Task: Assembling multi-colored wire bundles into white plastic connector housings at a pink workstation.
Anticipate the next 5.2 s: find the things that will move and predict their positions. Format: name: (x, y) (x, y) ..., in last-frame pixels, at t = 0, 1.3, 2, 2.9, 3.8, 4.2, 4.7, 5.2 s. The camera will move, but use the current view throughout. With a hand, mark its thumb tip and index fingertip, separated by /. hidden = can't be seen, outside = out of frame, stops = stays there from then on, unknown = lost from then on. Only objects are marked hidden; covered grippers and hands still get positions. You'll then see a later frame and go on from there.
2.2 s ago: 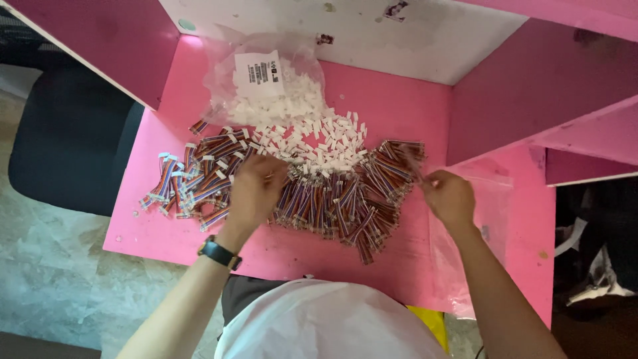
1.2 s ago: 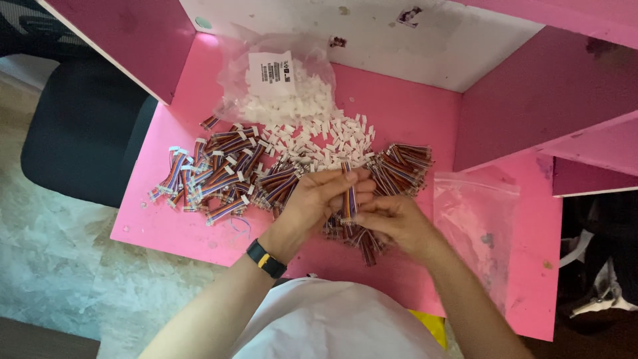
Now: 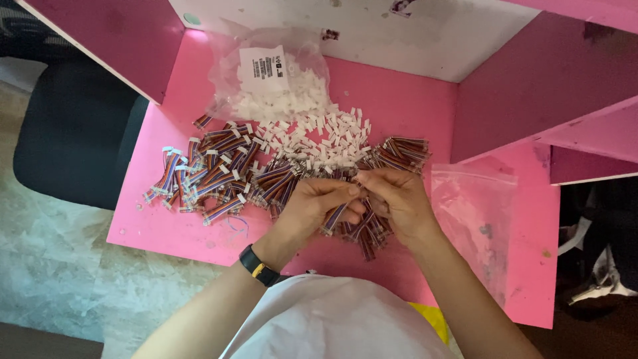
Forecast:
multi-colored wire bundle: (337, 211) (328, 205) (315, 214) (309, 210) (313, 208) (321, 206) (327, 201) (340, 198)
left hand: (353, 191)/(358, 195) (346, 205)/(354, 208) (343, 208)/(347, 212) (340, 205)/(344, 211) (341, 203)/(344, 206) (344, 204)/(344, 213) (338, 185)/(341, 198) (342, 202)/(348, 205)
right hand: (365, 177)/(360, 181) (366, 203)/(354, 198) (368, 200)/(355, 193) (365, 199)/(353, 188) (366, 200)/(353, 188) (360, 202)/(354, 191) (356, 198)/(352, 188) (364, 194)/(358, 183)

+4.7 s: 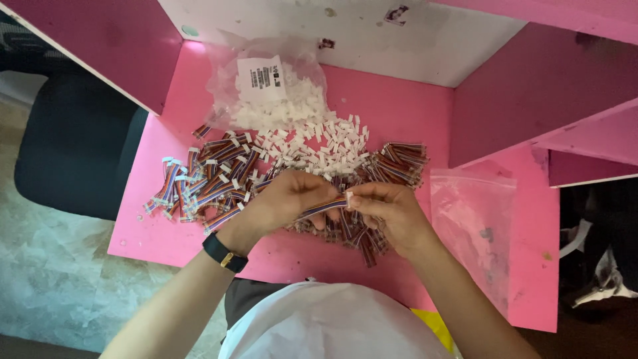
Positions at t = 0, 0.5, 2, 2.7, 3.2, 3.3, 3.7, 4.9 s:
multi-colored wire bundle: (321, 208) (334, 205) (207, 184) stops
multi-colored wire bundle: hidden hidden hidden (338, 193) (342, 225) (341, 227) (335, 219) (328, 234)
white connector housing: (349, 199) (355, 196) (211, 161) stops
left hand: (334, 191)/(337, 204) (338, 208)/(344, 210) (271, 172)/(267, 162) (346, 199)/(350, 208) (359, 211)/(354, 231) (362, 211)/(353, 236) (347, 201)/(354, 205) (349, 229)/(351, 236)
right hand: (353, 203)/(348, 193) (360, 199)/(354, 188) (348, 231)/(354, 229) (341, 218)/(344, 225) (352, 190)/(349, 194) (359, 187)/(353, 190) (356, 185)/(351, 192) (360, 218)/(351, 214)

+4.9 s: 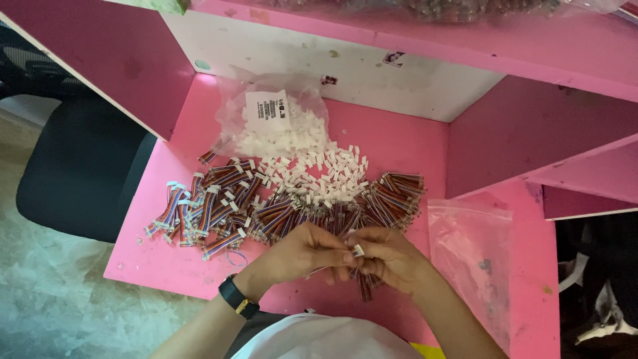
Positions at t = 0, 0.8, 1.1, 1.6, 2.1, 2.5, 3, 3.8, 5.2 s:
multi-colored wire bundle: (327, 263) (319, 261) (321, 259) (326, 251) (330, 245) (334, 247) (332, 246) (331, 235) hidden
white connector housing: (358, 250) (355, 243) (352, 243) (348, 239) (352, 235) (352, 234) (346, 239) (343, 230) hidden
left hand: (348, 259)/(349, 265) (346, 252)/(346, 260) (346, 250)/(344, 257) (341, 246)/(343, 256) (341, 230)/(341, 240) (343, 232)/(345, 247) (336, 244)/(336, 257) (335, 239)/(332, 249) (306, 231)/(314, 234)
right hand: (359, 246)/(350, 241) (367, 242)/(356, 237) (361, 245)/(353, 239) (351, 247)/(347, 238) (357, 238)/(351, 232) (357, 238)/(350, 232) (347, 247)/(341, 240) (342, 237)/(337, 230) (317, 240)/(306, 243)

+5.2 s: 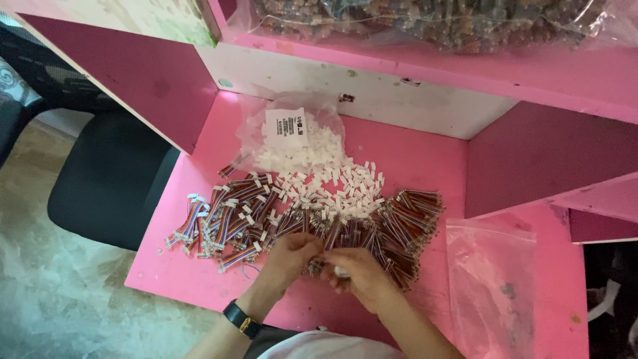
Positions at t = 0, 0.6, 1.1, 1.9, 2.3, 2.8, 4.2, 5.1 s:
multi-colored wire bundle: (317, 259) (334, 246) (339, 267) (325, 278) (330, 278) (318, 275) (337, 259) (339, 258)
left hand: (317, 247)/(326, 250) (339, 237)/(350, 237) (351, 240)/(355, 251) (345, 263)/(350, 270) (348, 269)/(354, 274) (344, 263)/(346, 273) (342, 259)/(344, 265) (335, 259)/(343, 266)
right hand: (328, 256)/(317, 258) (367, 245)/(357, 252) (357, 228)/(349, 236) (363, 257)/(358, 252) (364, 258)/(353, 255) (372, 256)/(359, 250) (357, 258)/(353, 250) (357, 257)/(354, 248)

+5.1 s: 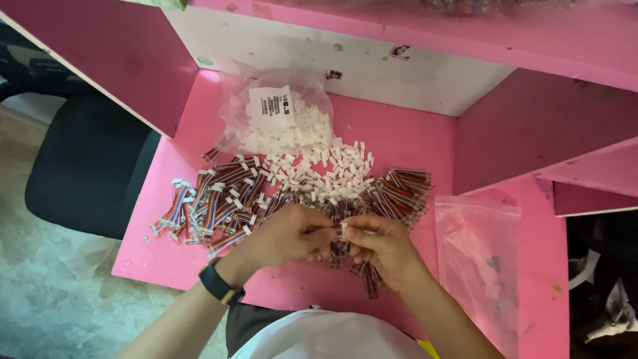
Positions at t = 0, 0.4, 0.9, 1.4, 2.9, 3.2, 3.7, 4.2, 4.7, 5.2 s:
multi-colored wire bundle: (329, 234) (328, 234) (333, 223) (336, 222) (262, 211) stops
multi-colored wire bundle: hidden hidden hidden hidden hidden (357, 228) (345, 238) (342, 253) (330, 245) (329, 247)
white connector housing: (345, 230) (343, 230) (352, 223) (349, 221) (268, 192) stops
left hand: (325, 236)/(333, 243) (329, 243)/(329, 242) (336, 222)/(337, 215) (334, 228)/(334, 222) (340, 243)/(338, 236) (346, 243)/(344, 235) (348, 220)/(359, 218) (356, 227)/(358, 243) (344, 238)/(349, 244) (347, 247)/(356, 255)
right hand: (348, 234)/(345, 226) (343, 234)/(341, 227) (353, 228)/(349, 220) (351, 225)/(346, 220) (351, 249)/(340, 252) (362, 248)/(355, 251) (360, 256)/(356, 261) (360, 213)/(355, 221) (368, 220)/(352, 207) (364, 246)/(349, 227)

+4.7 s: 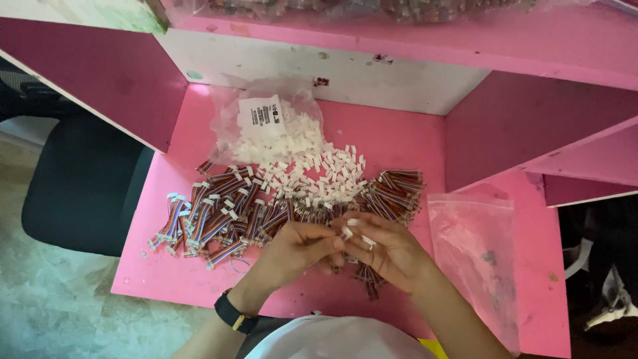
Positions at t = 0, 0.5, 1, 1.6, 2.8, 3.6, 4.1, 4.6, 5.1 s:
multi-colored wire bundle: (325, 251) (323, 254) (309, 265) (308, 263) (306, 259) (324, 253) (328, 249) (324, 245) (236, 209)
white connector housing: (347, 232) (350, 243) (349, 247) (349, 248) (346, 243) (347, 241) (343, 244) (339, 242) hidden
left hand: (338, 244)/(343, 249) (341, 253)/(350, 259) (335, 254)/(339, 264) (337, 256)/(338, 264) (333, 252)/(337, 258) (336, 248)/(338, 260) (331, 255)/(331, 251) (321, 255)/(327, 257) (256, 212)/(251, 199)
right hand: (361, 224)/(345, 213) (360, 250)/(343, 233) (361, 248)/(348, 239) (360, 250)/(349, 241) (357, 245)/(347, 234) (351, 247)/(345, 238) (344, 250)/(341, 241) (338, 248)/(335, 239) (333, 264)/(339, 275)

